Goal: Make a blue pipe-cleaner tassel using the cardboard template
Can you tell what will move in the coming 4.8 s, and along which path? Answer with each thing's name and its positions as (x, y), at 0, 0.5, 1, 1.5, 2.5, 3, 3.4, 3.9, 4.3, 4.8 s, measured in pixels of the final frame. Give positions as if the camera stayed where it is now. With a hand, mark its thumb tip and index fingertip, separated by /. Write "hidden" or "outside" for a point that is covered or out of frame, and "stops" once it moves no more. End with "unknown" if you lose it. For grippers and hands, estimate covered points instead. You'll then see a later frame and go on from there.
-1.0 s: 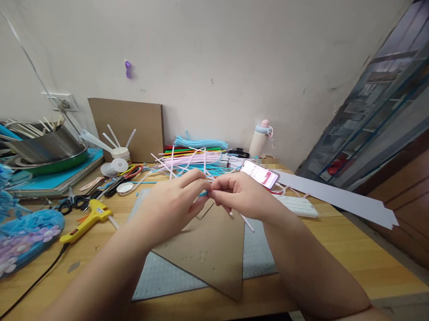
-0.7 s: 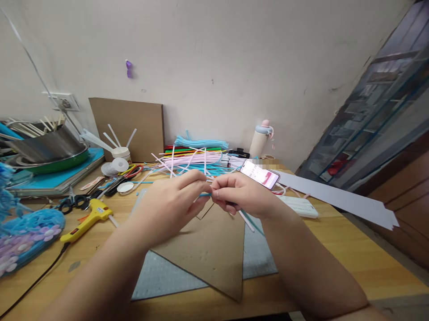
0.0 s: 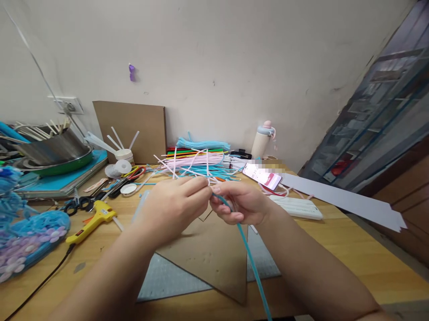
blue pipe cleaner: (249, 254) (257, 264) (282, 273) (271, 287) (289, 294) (299, 190) (282, 287) (286, 197) (281, 285) (235, 202)
left hand: (206, 198)/(206, 199) (212, 207)/(214, 215) (216, 217)/(215, 227) (214, 223)/(218, 234) (214, 226)/(218, 234) (217, 232)/(222, 240) (221, 231)/(224, 237) (221, 236)/(220, 246) (218, 236)/(218, 245) (195, 189)/(198, 191)
right hand: (213, 191)/(219, 201) (220, 209)/(230, 213) (225, 216)/(234, 231) (230, 234)/(244, 238) (232, 230)/(237, 239) (237, 236)/(249, 249) (233, 231)/(242, 238) (241, 245)/(251, 255) (233, 236)/(241, 241) (236, 210)/(234, 217)

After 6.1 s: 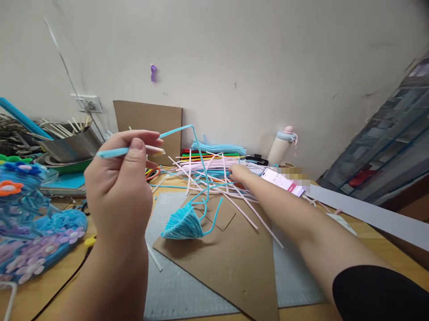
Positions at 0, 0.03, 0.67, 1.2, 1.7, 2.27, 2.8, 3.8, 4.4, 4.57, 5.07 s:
blue pipe cleaner: (161, 136) (162, 136) (165, 130) (240, 204) (218, 167) (243, 250) (245, 257) (257, 269) (258, 275) stops
blue pipe cleaner: hidden hidden (274, 137) (240, 203) (292, 188) (257, 224) (258, 226) (279, 251) (284, 259) stops
left hand: (142, 144)/(158, 138) (144, 144)/(160, 139) (167, 148)/(180, 140) (240, 219)/(246, 214) (208, 220)/(210, 206) (228, 211)/(227, 201) (227, 209)/(222, 199) (234, 216)/(229, 214) (241, 221)/(235, 225) stops
right hand: (226, 172)/(227, 169) (227, 171)/(227, 167) (286, 142)/(285, 147) (259, 217)/(259, 221) (297, 201)/(294, 187) (269, 230)/(267, 233) (267, 228)/(267, 231) (272, 189)/(262, 186) (268, 178)/(263, 172) (270, 179)/(265, 175) (282, 178)/(275, 172)

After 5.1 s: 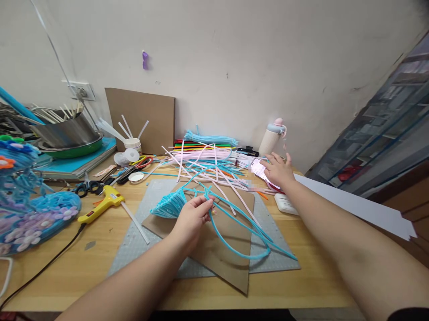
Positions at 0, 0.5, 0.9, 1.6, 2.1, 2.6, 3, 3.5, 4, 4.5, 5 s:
blue pipe cleaner: (228, 245) (228, 245) (228, 246) (226, 246) (198, 235) (207, 260) (208, 263) (208, 257) (213, 263) (207, 266) (205, 261)
blue pipe cleaner: (251, 231) (252, 231) (253, 232) (225, 202) (232, 199) (232, 206) (228, 209) (230, 209) (263, 262) (265, 254) (271, 246)
left hand: (217, 200)/(213, 205) (217, 201)/(215, 204) (217, 201)/(214, 205) (220, 203)/(218, 208) (191, 194)/(195, 185) (226, 206)/(225, 204) (228, 211)/(226, 208) (228, 209)/(222, 208) (222, 219)/(232, 219) (220, 216)/(235, 206) (225, 216)/(229, 213)
right hand: (267, 167)/(261, 162) (268, 170)/(267, 158) (278, 174)/(272, 166) (223, 205)/(218, 193) (233, 201)/(229, 197) (229, 210)/(228, 208) (231, 208)/(230, 213) (228, 209)/(228, 209) (231, 209)/(232, 216) (228, 213)/(229, 216) (228, 216)/(232, 217)

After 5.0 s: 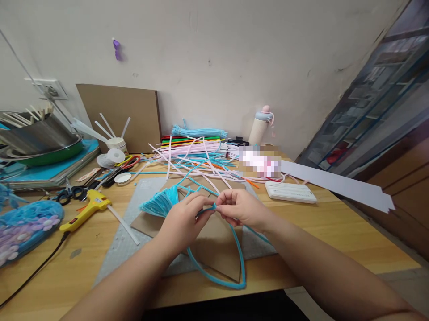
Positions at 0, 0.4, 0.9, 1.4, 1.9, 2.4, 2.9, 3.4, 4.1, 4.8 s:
blue pipe cleaner: (192, 258) (191, 258) (189, 262) (180, 283) (191, 293) (191, 293) (181, 296) (185, 299) (181, 305) (183, 307)
blue pipe cleaner: (257, 235) (254, 240) (272, 267) (272, 203) (267, 289) (293, 289) (285, 213) (281, 298) (275, 211) (276, 218)
left hand: (212, 210)/(215, 207) (212, 213)/(216, 210) (207, 216)/(210, 216) (212, 241)/(211, 250) (217, 248)/(216, 256) (220, 248)/(220, 252) (219, 237)/(212, 247) (218, 241)/(220, 245) (225, 254)/(218, 261) (228, 248)/(220, 255)
right hand: (214, 210)/(219, 210) (215, 210)/(219, 218) (216, 212)/(218, 221) (219, 249)/(231, 256) (228, 248)/(235, 250) (229, 247)/(236, 250) (231, 250)/(239, 260) (229, 236)/(234, 250) (233, 260)/(251, 273) (234, 257)/(247, 265)

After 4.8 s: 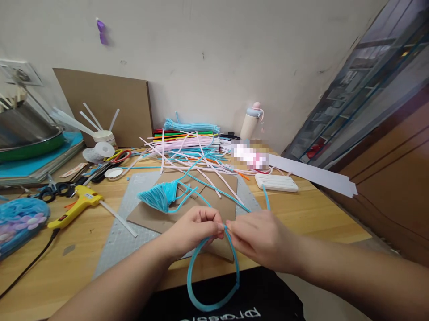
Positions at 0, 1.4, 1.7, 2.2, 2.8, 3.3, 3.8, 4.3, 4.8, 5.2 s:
blue woven pipe-cleaner cone with tail: (159, 196) (159, 196) (159, 196) (159, 196) (159, 196) (159, 196) (139, 181) (141, 176) stops
blue pipe cleaner: (189, 281) (182, 255) (177, 257) (175, 263) (171, 310) (171, 269) (223, 191) (175, 186) (140, 212) (111, 204)
blue pipe cleaner: (267, 202) (259, 249) (261, 250) (280, 254) (295, 217) (255, 250) (304, 235) (247, 211) (228, 194) (193, 156)
blue pipe cleaner: (219, 191) (219, 191) (219, 191) (219, 191) (219, 191) (219, 191) (219, 191) (219, 191) (199, 179) (215, 160)
left hand: (227, 230)/(219, 236) (211, 209)/(218, 205) (209, 211)/(214, 208) (217, 220)/(217, 220) (227, 258)/(216, 270) (150, 201)/(149, 176) (135, 185)/(129, 179) (272, 259)/(291, 255) (224, 195)/(222, 197) (173, 160)/(186, 158)
right hand: (232, 237)/(243, 243) (223, 208)/(226, 215) (220, 208)/(224, 214) (227, 218)/(230, 226) (238, 264)/(244, 269) (255, 251)/(246, 245) (283, 200)/(277, 195) (221, 180)/(220, 172) (207, 183)/(208, 185) (220, 165)/(214, 161)

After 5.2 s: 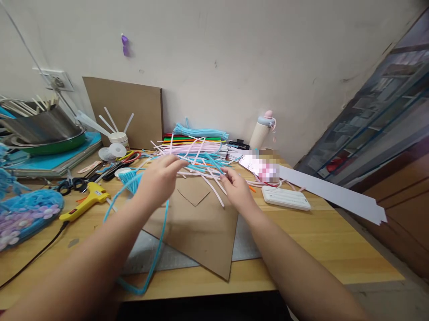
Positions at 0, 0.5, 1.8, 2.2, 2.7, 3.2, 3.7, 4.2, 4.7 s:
blue pipe cleaner: (111, 207) (115, 233) (117, 238) (114, 239) stops
blue pipe cleaner: (194, 164) (160, 202) (162, 208) (166, 201) (164, 202) (162, 207) (163, 203) (161, 200) (162, 200)
blue pipe cleaner: (218, 169) (220, 177) (217, 207) (222, 212) (229, 227) (227, 227) (236, 228) (234, 230) (234, 234)
left hand: (175, 168)/(188, 166) (203, 193)/(214, 194) (207, 204)/(207, 203) (206, 209)/(213, 211) (203, 203)/(207, 202) (204, 205)/(203, 208) (204, 210)/(216, 203) (205, 210)/(210, 207) (206, 212)/(204, 215)
right hand: (223, 175)/(218, 170) (222, 185)/(213, 185) (213, 199)/(213, 208) (213, 198)/(213, 208) (210, 200)/(212, 205) (209, 202)/(211, 206) (211, 207)/(214, 211) (212, 204)/(214, 211) (211, 208)/(212, 218)

